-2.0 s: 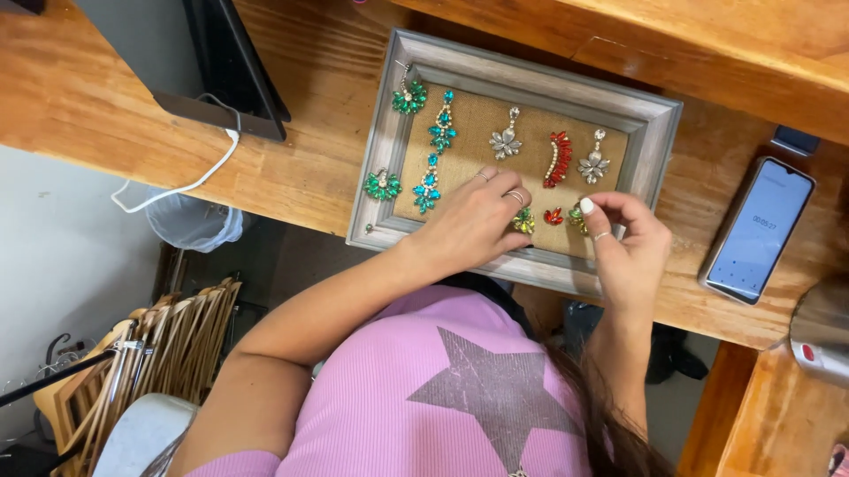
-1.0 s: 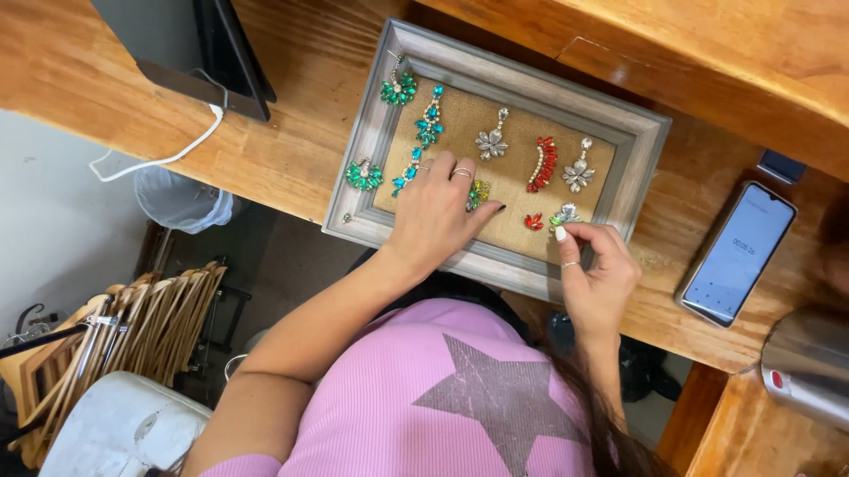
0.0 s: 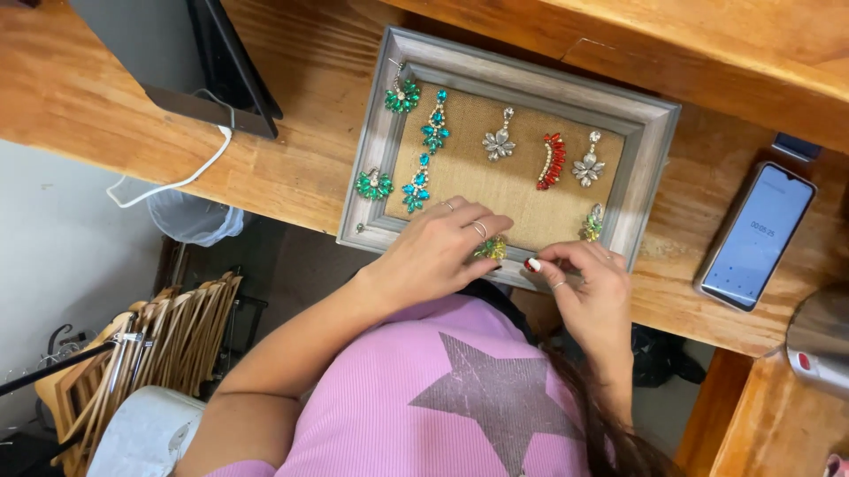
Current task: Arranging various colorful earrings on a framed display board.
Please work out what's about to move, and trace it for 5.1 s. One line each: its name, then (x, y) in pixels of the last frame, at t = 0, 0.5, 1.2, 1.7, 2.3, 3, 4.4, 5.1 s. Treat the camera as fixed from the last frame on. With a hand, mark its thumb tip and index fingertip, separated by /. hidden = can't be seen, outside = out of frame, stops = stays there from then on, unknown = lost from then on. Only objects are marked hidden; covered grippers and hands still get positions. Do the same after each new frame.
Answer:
yellow-green crystal earring: (593, 223) (593, 223) (592, 221) (576, 236) (559, 269) stops
large curved red earring: (552, 160) (552, 160) (552, 160) (552, 160) (552, 160) (581, 168) hidden (634, 199)
teal drop earring: (418, 186) (418, 186) (418, 186) (418, 186) (416, 180) (425, 184) (429, 236) (429, 236)
teal drop earring: (435, 125) (435, 125) (435, 125) (435, 125) (435, 125) (435, 125) (434, 121) (478, 73)
silver flower earring: (499, 139) (499, 139) (499, 139) (499, 139) (499, 139) (499, 139) (499, 139) (546, 80)
silver flower earring: (588, 163) (588, 163) (588, 163) (588, 163) (588, 163) (588, 163) (593, 97) (577, 106)
left hand: (492, 261)/(507, 224) (489, 276)/(493, 255) (466, 237)/(488, 231) (454, 231)/(469, 227) (421, 187)/(423, 170) (424, 198)/(426, 182) (422, 130)/(426, 122) (465, 80)/(472, 66)
right hand: (533, 264)/(541, 261) (527, 271)/(528, 266) (586, 232)/(612, 212) (582, 240)/(593, 232) (585, 220)/(583, 211) (589, 168)/(602, 151) (586, 100)/(589, 84) (540, 87)/(537, 73)

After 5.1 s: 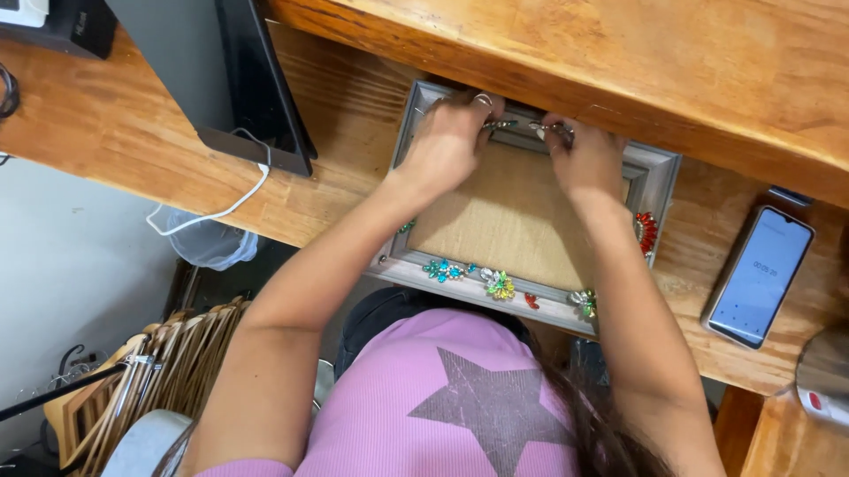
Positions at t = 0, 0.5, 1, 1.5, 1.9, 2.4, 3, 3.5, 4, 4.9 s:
teal drop earring: (448, 270) (448, 270) (448, 270) (452, 273) (455, 274) (464, 261) (455, 187) (457, 174) stops
teal drop earring: (496, 125) (502, 118) (502, 118) (502, 118) (502, 118) (502, 118) (502, 118) (502, 118) (497, 113) (484, 189)
silver flower earring: (585, 153) (576, 157) (600, 160) stops
green fan earring: (433, 140) (437, 139) (422, 145) (417, 151) stops
left hand: (485, 131)/(491, 119) (434, 117)/(439, 103) (414, 153)/(428, 139) (455, 278)/(453, 252) (459, 286)/(455, 280) (480, 266)/(480, 240) (464, 245)/(447, 188) (473, 270)/(458, 201) (469, 257)/(459, 204) (472, 222)/(474, 187)
right hand: (552, 136)/(548, 124) (585, 144)/(604, 149) (590, 174)/(598, 150) (581, 178)/(610, 159) (554, 229)/(556, 201) (481, 247)/(483, 231) (455, 162)/(453, 154) (463, 146)/(453, 143) (498, 125)/(512, 118) (497, 170)/(495, 155)

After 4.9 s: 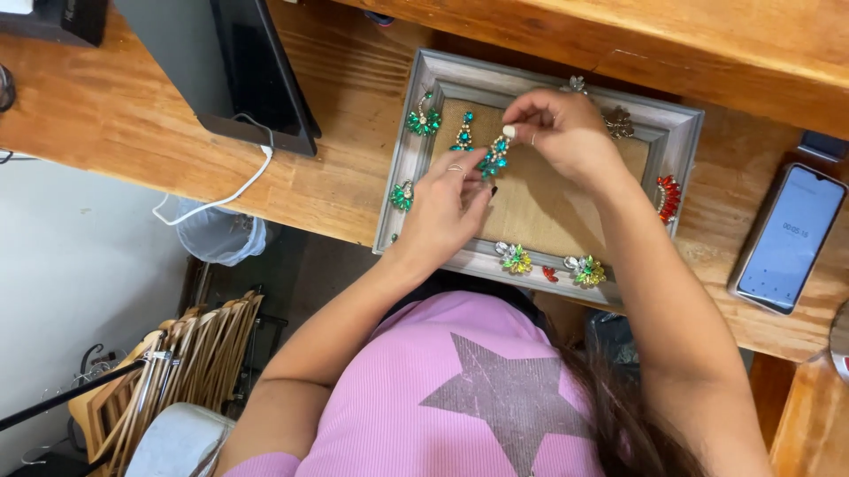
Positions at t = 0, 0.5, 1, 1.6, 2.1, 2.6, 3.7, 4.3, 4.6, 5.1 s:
yellow-green crystal earring: (513, 258) (513, 258) (513, 258) (512, 253) (488, 230) (463, 205) (450, 188) (451, 190) (450, 191) (444, 194)
yellow-green crystal earring: (585, 270) (585, 270) (585, 270) (585, 270) (585, 270) (585, 270) (588, 242) (489, 206) (481, 204) (479, 202)
left hand: (484, 190)/(485, 153) (502, 213)/(490, 162) (493, 233)/(497, 202) (404, 203)/(412, 180) (490, 256)/(494, 216) (455, 213)/(462, 183) (452, 196)/(446, 181) (449, 195)/(449, 168) (451, 204)/(450, 181) (412, 205)/(409, 175)
right hand: (508, 136)/(505, 120) (495, 120)/(492, 109) (506, 124)/(500, 96) (519, 263)/(525, 241) (505, 259)/(495, 248) (583, 236)/(590, 221) (593, 237)/(596, 224) (488, 191)/(484, 178) (488, 187)/(486, 176) (486, 185)/(480, 182)

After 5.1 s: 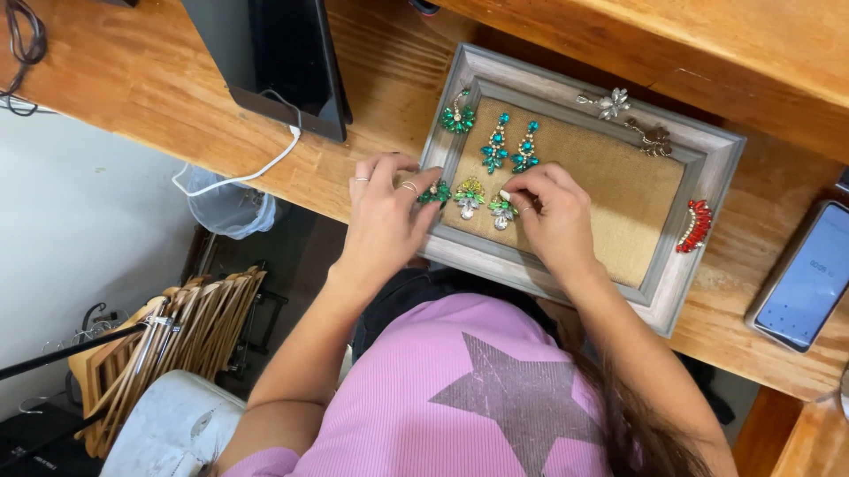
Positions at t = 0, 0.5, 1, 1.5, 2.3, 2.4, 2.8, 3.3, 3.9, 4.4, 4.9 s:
green fan earring: (434, 193) (436, 189) (449, 178) (558, 213) (532, 228) stops
small green stud piece: hidden hidden hidden hidden (425, 226) (423, 225) (420, 232) (544, 203) (549, 197) (550, 194) (545, 191)
left hand: (434, 205)/(436, 174) (434, 204)/(431, 177) (446, 181)/(438, 170) (553, 233)/(554, 223) (417, 229)/(420, 219) (414, 229)/(418, 221) (413, 239)/(412, 231) (532, 203)/(544, 199) (546, 196)/(544, 195) (544, 188)/(542, 192) (545, 180)/(539, 170)
right hand: (511, 192)/(506, 189) (516, 191)/(513, 189) (587, 212)/(591, 205) (554, 218)/(557, 200) (538, 230)/(545, 212) (542, 230)/(548, 213) (550, 232)/(553, 215) (574, 216)/(583, 202) (571, 219)/(579, 206) (571, 220)/(578, 208) (528, 240)/(547, 215)

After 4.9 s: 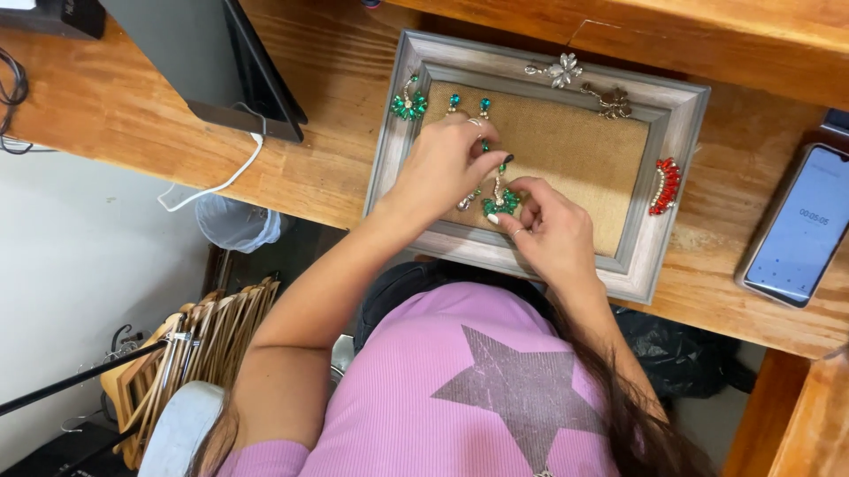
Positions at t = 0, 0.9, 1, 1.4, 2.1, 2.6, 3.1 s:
green fan earring: (409, 105) (409, 105) (409, 105) (411, 105) (412, 105) (526, 186) (556, 170)
left hand: (500, 154)/(494, 145) (509, 225)/(497, 186) (506, 221)/(489, 180) (394, 115)/(407, 95) (413, 122)/(410, 90) (521, 203)/(526, 170) (523, 197)/(532, 150)
right hand: (497, 218)/(512, 191) (498, 224)/(520, 200) (498, 217)/(520, 197) (502, 215)/(509, 185) (525, 194)/(534, 184) (550, 192)/(536, 190) (566, 176)/(574, 148)

